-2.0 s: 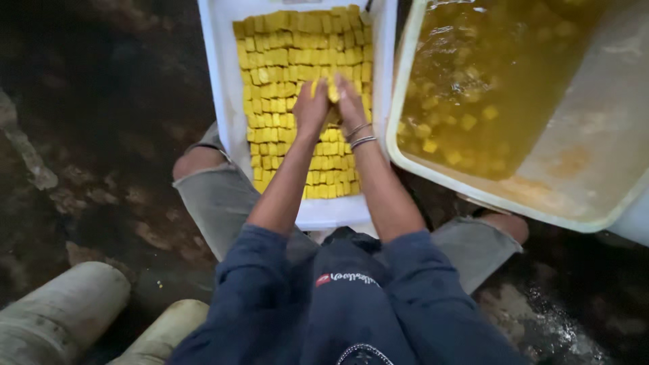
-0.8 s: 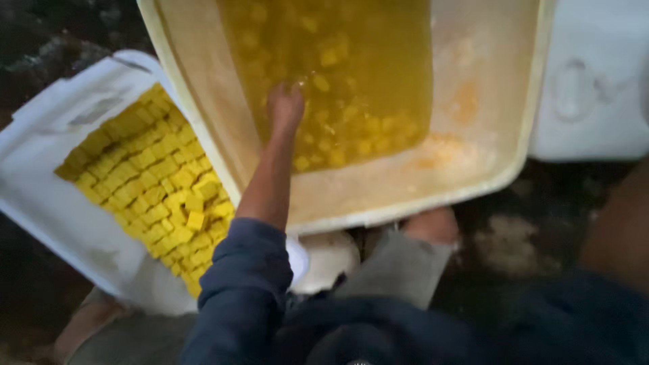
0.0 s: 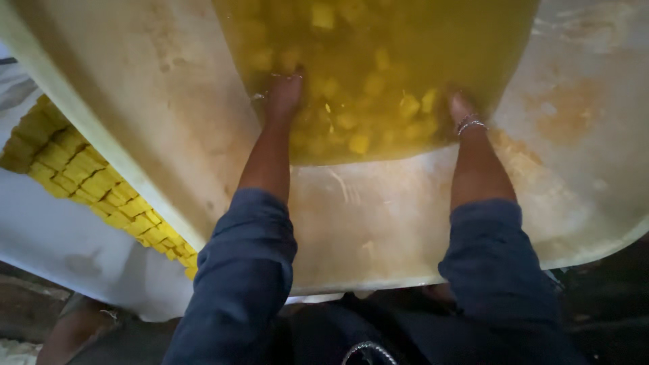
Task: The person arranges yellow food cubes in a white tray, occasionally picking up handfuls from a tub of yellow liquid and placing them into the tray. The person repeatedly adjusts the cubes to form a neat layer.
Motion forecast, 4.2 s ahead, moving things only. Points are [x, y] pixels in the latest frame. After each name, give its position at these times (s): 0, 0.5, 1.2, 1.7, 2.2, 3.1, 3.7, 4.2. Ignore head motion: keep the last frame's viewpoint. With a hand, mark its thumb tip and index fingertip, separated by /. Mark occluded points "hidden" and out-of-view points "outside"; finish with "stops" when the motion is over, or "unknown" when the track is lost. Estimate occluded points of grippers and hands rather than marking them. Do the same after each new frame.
handful of yellow cubes: hidden [362, 126] [319, 132] [311, 126] [328, 70] [202, 159] [154, 136] [154, 136]
left hand: [301, 66]/[289, 72] [325, 85]/[317, 86] [323, 94]/[308, 83] [324, 83]/[312, 86] [323, 74]/[319, 86] [137, 186]/[173, 178] [366, 264]/[370, 237] outside
right hand: [444, 95]/[454, 94] [390, 82]/[393, 86] [340, 98]/[324, 110] [331, 86]/[300, 97] [353, 65]/[308, 62] [164, 175]/[178, 164] [386, 170]/[363, 153] unknown

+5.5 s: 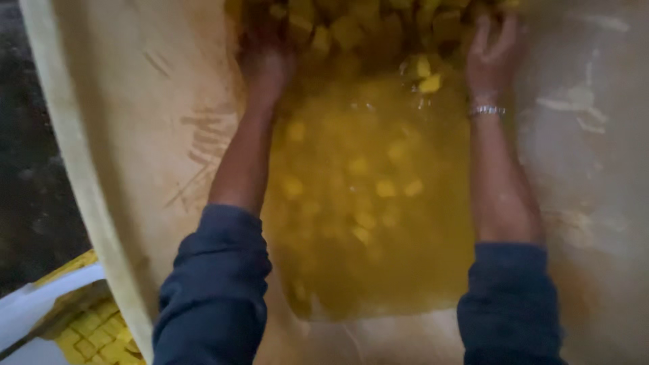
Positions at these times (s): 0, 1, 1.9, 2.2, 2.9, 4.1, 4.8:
large handful of yellow cubes: hidden hidden [413, 116] [413, 116] [393, 165] [367, 137] [365, 266]
left hand: [306, 54]/[283, 31] [332, 71]/[313, 58] [365, 145]/[351, 134] unknown
right hand: [479, 21]/[508, 10] [405, 9]/outside [397, 145]/[401, 122] [528, 87]/[539, 92] [466, 128]/[458, 119] [411, 121]/[391, 114] [430, 270]/[390, 224]

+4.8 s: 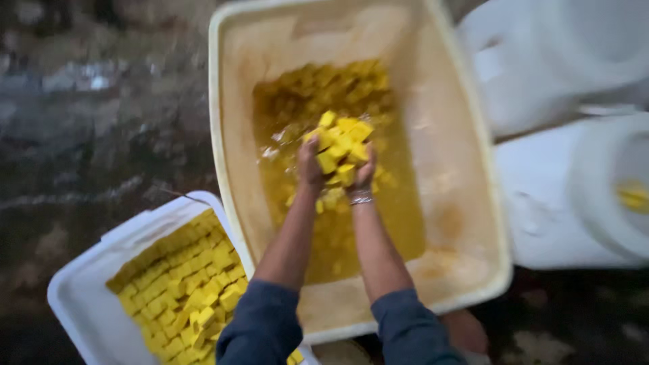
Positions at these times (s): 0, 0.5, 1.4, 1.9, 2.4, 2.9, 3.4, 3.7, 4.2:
large handful of yellow cubes: [341, 145] [187, 263] [260, 293] [229, 303] stops
yellow food cube: hidden hidden hidden [195, 258] [196, 261] [200, 228] [195, 232] [180, 238] hidden
left hand: [312, 137]/[323, 129] [145, 270]/[154, 251] [232, 292]/[239, 289] [189, 292]/[191, 286] [180, 255]/[174, 244] [188, 249]/[192, 245] [196, 249]/[194, 246] [194, 249]/[193, 245] [188, 251]/[189, 252]
right hand: [370, 141]/[350, 126] [227, 246]/[207, 235] [288, 297]/[285, 288] [253, 295]/[255, 286] [214, 253]/[217, 239] [214, 228]/[223, 213] [215, 233]/[205, 222] [206, 241]/[196, 232] [209, 301]/[211, 286]

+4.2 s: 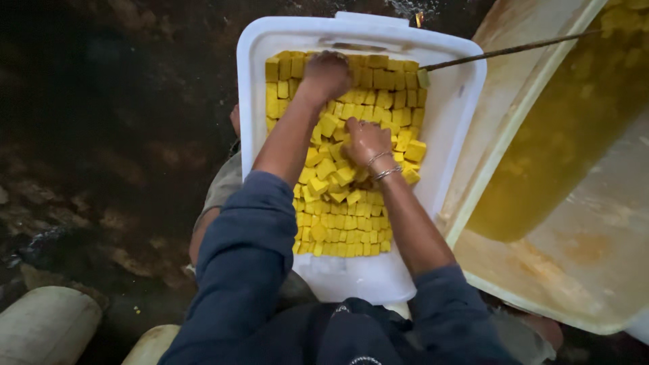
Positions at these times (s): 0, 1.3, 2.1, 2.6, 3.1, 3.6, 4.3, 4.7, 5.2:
yellow food cube: [343, 133] [328, 125] [349, 97] hidden hidden hidden hidden hidden hidden
yellow food cube: hidden hidden hidden [341, 98] [335, 71] hidden hidden hidden hidden
yellow food cube: hidden hidden hidden hidden hidden hidden [340, 114] [318, 65] hidden
left hand: [347, 73]/[339, 72] [333, 84]/[331, 67] [336, 90]/[329, 67] [316, 86]/[319, 70] [324, 91]/[316, 68] [321, 90]/[321, 59] [308, 87]/[308, 70] [307, 85]/[304, 76] [309, 88]/[302, 71]
right hand: [347, 147]/[351, 132] [331, 125]/[337, 115] [346, 103]/[349, 85] [339, 108]/[344, 95] [340, 77]/[338, 63] [353, 106]/[346, 96] [342, 114]/[345, 105] [324, 67]/[322, 58] [320, 83]/[312, 64]

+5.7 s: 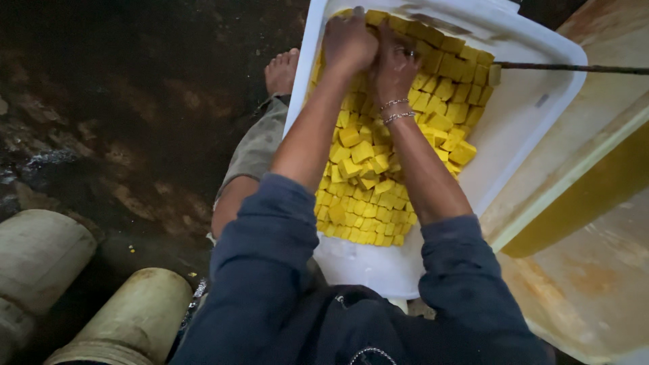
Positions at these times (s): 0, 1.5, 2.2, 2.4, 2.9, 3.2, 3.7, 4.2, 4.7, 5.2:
yellow food cube: hidden [392, 63] [352, 17] [355, 20] hidden hidden hidden hidden hidden hidden
yellow food cube: hidden hidden hidden hidden hidden hidden hidden hidden [402, 189] [353, 205]
left hand: [365, 35]/[360, 14] [358, 49]/[358, 29] [358, 56]/[354, 35] [357, 58]/[360, 26] [358, 57]/[358, 20] [371, 60]/[371, 24] [363, 59]/[362, 58] [396, 172]/[395, 155] [396, 175]/[391, 155] [362, 198]/[355, 184]
right hand: [381, 59]/[387, 26] [392, 71]/[396, 57] [369, 35]/[362, 23] [399, 36]/[393, 24] [432, 150]/[432, 142] [436, 177]/[434, 170] [447, 173]/[447, 167] [409, 164]/[421, 157] [408, 198]/[423, 195] [408, 198]/[426, 190]

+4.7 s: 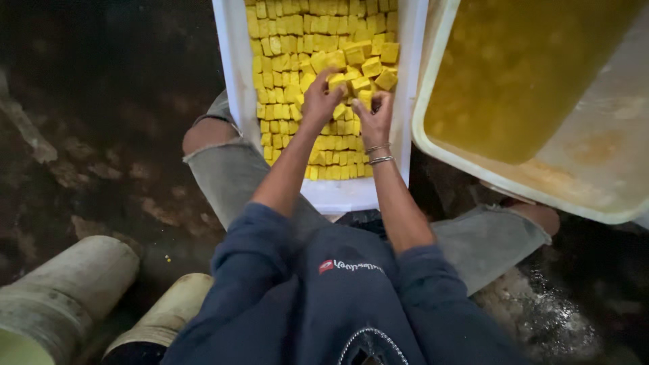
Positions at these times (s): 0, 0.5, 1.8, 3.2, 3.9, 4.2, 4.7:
yellow food cube: [338, 85] [312, 124] [355, 161] [364, 163] stops
yellow food cube: [365, 99] [376, 109] [370, 164] stops
yellow food cube: hidden hidden hidden [372, 89] [376, 75] [345, 47] hidden
yellow food cube: hidden hidden hidden [335, 74] [339, 68] [326, 59] [319, 75]
left hand: [342, 86]/[334, 71] [330, 128]/[321, 118] [359, 162]/[361, 162] [314, 98]/[313, 80] [342, 70]/[332, 63] [342, 89]/[336, 75] [354, 87]/[345, 78]
right hand: [354, 98]/[370, 94] [367, 111]/[381, 98] [367, 177]/[366, 170] [362, 94]/[373, 92] [369, 82]/[386, 74] [342, 56]/[351, 43] unknown

